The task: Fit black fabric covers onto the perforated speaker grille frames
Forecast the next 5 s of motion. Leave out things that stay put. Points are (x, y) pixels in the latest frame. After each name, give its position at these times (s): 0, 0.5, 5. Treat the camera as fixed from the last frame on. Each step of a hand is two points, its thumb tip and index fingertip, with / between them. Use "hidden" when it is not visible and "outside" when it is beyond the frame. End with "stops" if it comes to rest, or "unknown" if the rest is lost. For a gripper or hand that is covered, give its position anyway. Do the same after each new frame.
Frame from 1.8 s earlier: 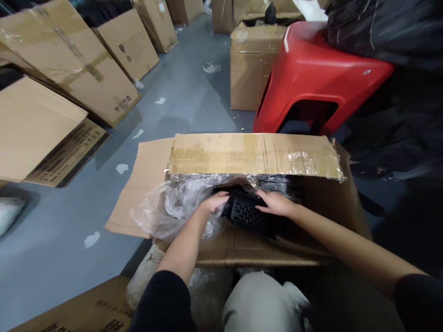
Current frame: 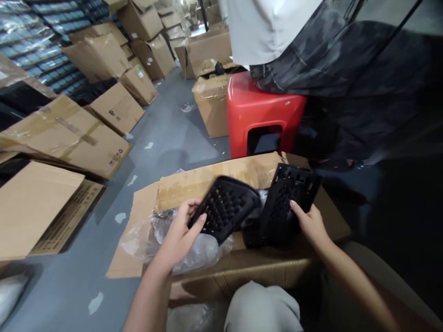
stack of black perforated grille frames: (287, 203) (270, 228) hidden
black perforated grille frame: (224, 207) (266, 214) hidden
left hand: (204, 217)/(206, 204) (254, 222)/(245, 205) (262, 237)/(270, 231)
right hand: (292, 203)/(292, 200) (277, 209)/(271, 205) (283, 242)/(282, 239)

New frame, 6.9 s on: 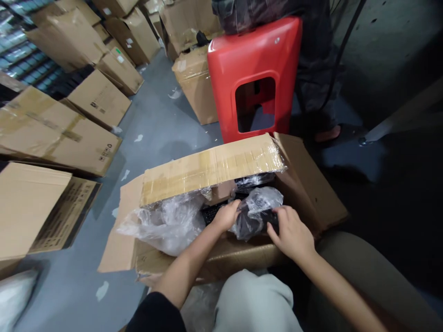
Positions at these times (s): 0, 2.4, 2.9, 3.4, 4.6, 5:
stack of black perforated grille frames: (256, 218) (248, 217) (231, 225) (243, 228) stops
clear plastic bag: (258, 208) (292, 252) (296, 237) (224, 230) (235, 250) (189, 243)
left hand: (240, 212)/(242, 206) (285, 254)/(296, 260) (224, 255)/(215, 215) (157, 222)/(156, 223) (210, 259)/(219, 249) (190, 231)/(201, 221)
right hand: (270, 224)/(274, 213) (258, 233)/(265, 246) (240, 227)/(228, 219) (256, 247)/(246, 239) (258, 220)/(262, 219) (200, 244)/(200, 227)

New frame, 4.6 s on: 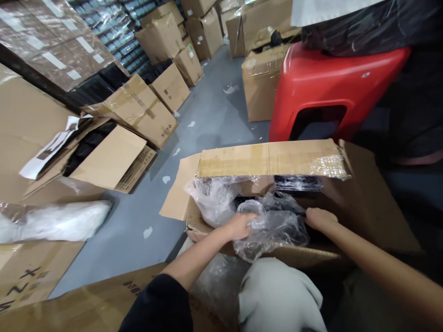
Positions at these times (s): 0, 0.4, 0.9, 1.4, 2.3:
clear plastic bag: (271, 231) (239, 207) (211, 212) (222, 207) (222, 202)
clear plastic bag: (284, 201) (284, 201) (284, 201) (284, 201) (300, 215)
left hand: (247, 229)/(257, 224) (242, 198)/(250, 195) (199, 217)/(200, 226) (220, 210)/(222, 214) (283, 208)/(288, 210)
right hand: (295, 216)/(299, 217) (245, 212)/(244, 201) (209, 212)/(210, 212) (229, 207)/(226, 205) (308, 206)/(301, 208)

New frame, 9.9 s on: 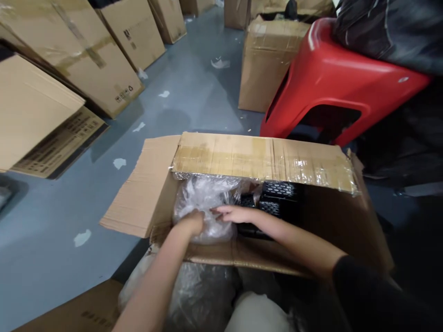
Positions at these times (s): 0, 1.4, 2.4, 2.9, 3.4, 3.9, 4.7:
stack of black perforated grille frames: (255, 229) (255, 229) (255, 224) (257, 230) (267, 224) (259, 228) (260, 228)
black perforated grille frame: (270, 208) (280, 206) hidden hidden hidden hidden hidden
left hand: (207, 226)/(207, 222) (193, 208)/(192, 210) stops

